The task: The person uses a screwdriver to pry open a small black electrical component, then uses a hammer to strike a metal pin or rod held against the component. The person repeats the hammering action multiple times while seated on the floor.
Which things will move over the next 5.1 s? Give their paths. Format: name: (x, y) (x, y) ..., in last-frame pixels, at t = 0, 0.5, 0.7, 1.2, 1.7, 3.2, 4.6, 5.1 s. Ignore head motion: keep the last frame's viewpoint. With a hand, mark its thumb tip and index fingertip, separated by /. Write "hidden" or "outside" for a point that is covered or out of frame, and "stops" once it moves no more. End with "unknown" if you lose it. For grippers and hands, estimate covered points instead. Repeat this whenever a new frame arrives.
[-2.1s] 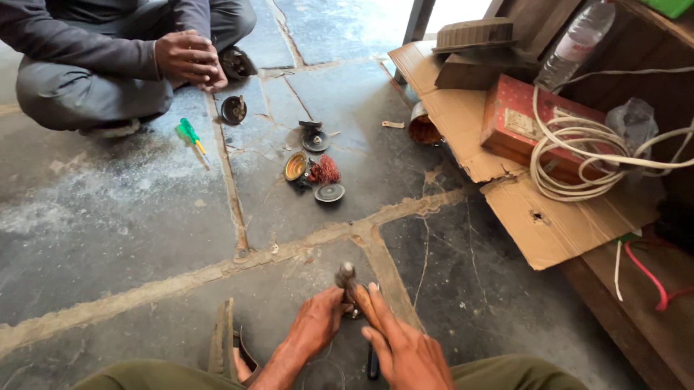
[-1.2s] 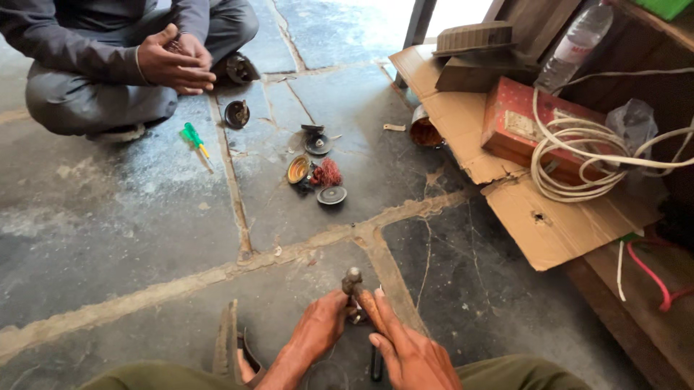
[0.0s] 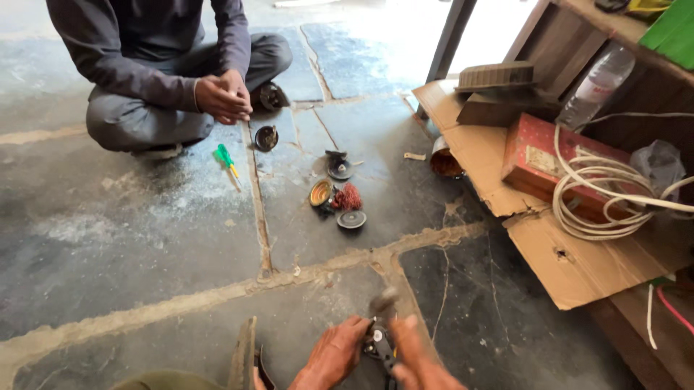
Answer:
ball-peen hammer with wooden handle: (395, 327) (385, 327) (416, 327) (422, 325) (417, 329) (404, 327) (381, 336) (408, 325)
small metal pin punch: (373, 321) (363, 313) (359, 310) (356, 304) (363, 314) (365, 318) hidden (365, 316)
left hand: (361, 338)/(369, 329) (358, 331)/(364, 324) (348, 323)/(356, 317) (358, 318)/(358, 315) (357, 323)/(361, 321) (354, 330)/(362, 323) (352, 326)/(360, 319) (356, 324)/(360, 322)
right hand: (402, 364)/(419, 323) (389, 357)/(402, 316) (401, 355)/(419, 315) (422, 356)/(442, 319) (418, 364)/(440, 318) (407, 365)/(423, 320) (386, 374)/(398, 326) (405, 357)/(421, 313)

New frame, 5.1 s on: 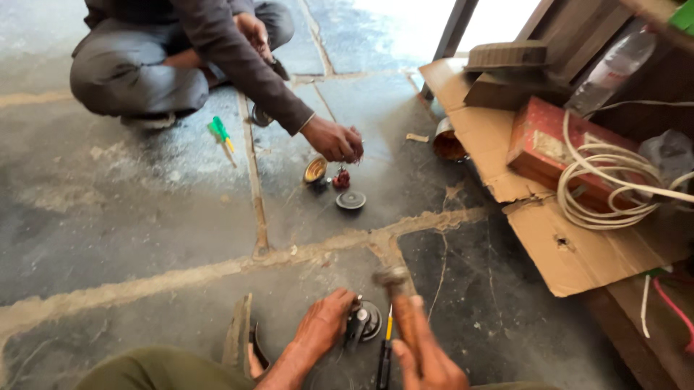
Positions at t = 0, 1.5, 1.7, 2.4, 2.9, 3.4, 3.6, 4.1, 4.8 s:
ball-peen hammer with wooden handle: (402, 311) (408, 311) (405, 310) (392, 314) (378, 314) (385, 312) (408, 305) (409, 311) (408, 317)
small metal pin punch: (359, 299) (350, 287) (348, 285) hidden hidden hidden (354, 287) (359, 302) (357, 297)
left hand: (350, 307)/(354, 305) (348, 298)/(351, 295) (351, 295)/(351, 293) (347, 306)/(356, 300) (346, 307)/(356, 302) (348, 308)/(358, 299) (353, 295)/(357, 289) (351, 304)/(360, 297) (347, 306)/(355, 298)
right hand: (398, 341)/(416, 299) (410, 341)/(425, 298) (409, 340)/(423, 296) (390, 349)/(405, 308) (386, 349)/(391, 305) (395, 343)/(406, 309) (413, 332)/(413, 309) (409, 344)/(422, 311) (399, 348)/(418, 309)

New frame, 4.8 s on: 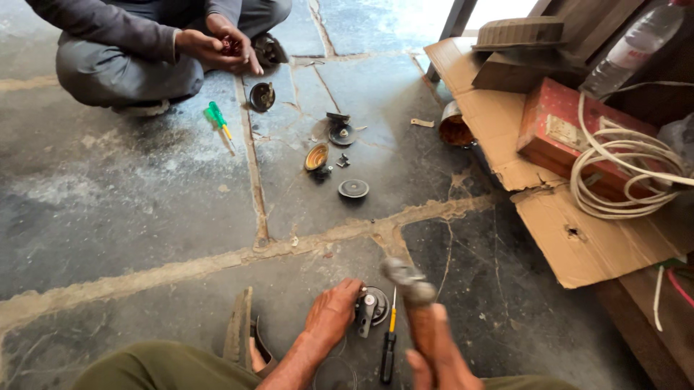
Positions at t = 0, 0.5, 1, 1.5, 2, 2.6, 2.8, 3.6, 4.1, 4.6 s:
ball-peen hammer with wooden handle: (419, 316) (402, 312) (391, 312) (417, 308) (412, 291) (395, 289) stops
round black horn with metal bracket: (371, 305) (370, 306) (367, 305) (357, 311) (367, 300) (366, 303) (366, 306) (360, 321) (344, 308) (342, 306)
small metal pin punch: (362, 289) (360, 290) (358, 291) (356, 292) (355, 281) hidden hidden hidden (360, 337) (359, 328)
left hand: (351, 298)/(359, 290) (350, 299)/(359, 291) (349, 298)/(356, 290) (354, 293)/(352, 290) (355, 292)/(350, 288) (359, 316)/(355, 309) (343, 302)/(349, 293) (376, 325)/(350, 311) (352, 287)/(336, 294) (352, 290)/(339, 289)
right hand: (408, 346)/(428, 305) (393, 344)/(410, 300) (392, 341)/(400, 296) (405, 327)/(404, 320) (394, 299)/(406, 286) (380, 307)/(379, 273) (364, 313)/(363, 294) (370, 356)/(375, 349) (380, 372)/(376, 337) (377, 349)/(370, 332)

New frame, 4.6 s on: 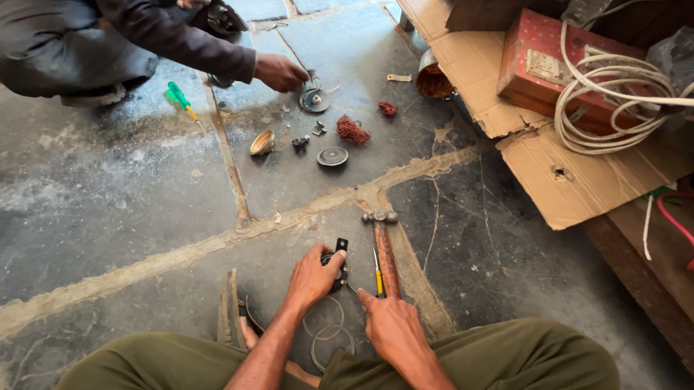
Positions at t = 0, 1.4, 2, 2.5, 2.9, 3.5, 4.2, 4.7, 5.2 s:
ball-peen hammer with wooden handle: (385, 253) (385, 253) (385, 253) (385, 253) (385, 253) (385, 253) (384, 241) (406, 225) (386, 253)
round black horn with metal bracket: (333, 270) (336, 268) (339, 260) (338, 263) (338, 260) (337, 254) (335, 250) (330, 256) (333, 256)
small metal pin punch: (351, 289) (348, 278) (348, 269) (348, 262) (342, 262) (331, 252) (341, 247) stops
left hand: (341, 253)/(329, 255) (339, 264)/(339, 252) (351, 280)/(356, 265) (355, 276)/(356, 267) (343, 269)/(349, 266) (342, 260)/(343, 252) (346, 257)/(343, 253) (343, 259)/(341, 257) (344, 259)/(340, 259)
right hand: (370, 307)/(363, 292) (354, 281)/(357, 275) (351, 275)/(350, 265) (367, 266)/(391, 234) (360, 252)/(387, 220) (379, 278)/(404, 247) (381, 282)/(403, 249) (402, 277)/(420, 249) (397, 321)/(419, 266)

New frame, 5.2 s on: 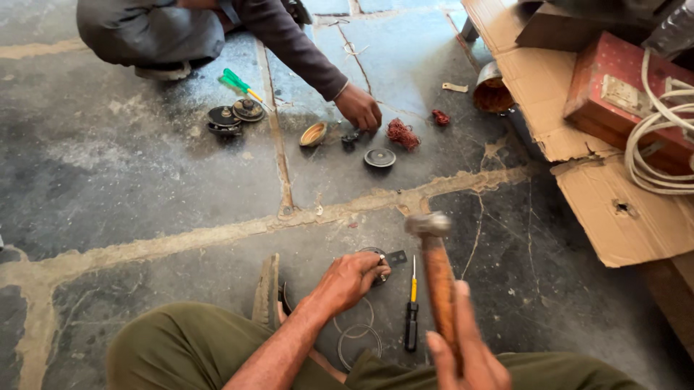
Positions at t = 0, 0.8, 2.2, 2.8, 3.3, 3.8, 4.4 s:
ball-peen hammer with wooden handle: (438, 276) (406, 277) (405, 280) (442, 290) (442, 298) (416, 290) (423, 283)
right hand: (433, 337)/(461, 291) (414, 335)/(431, 288) (414, 331)/(429, 286) (435, 336)/(459, 296) (433, 340)/(460, 301) (426, 344)/(446, 305) (425, 332)/(445, 298)

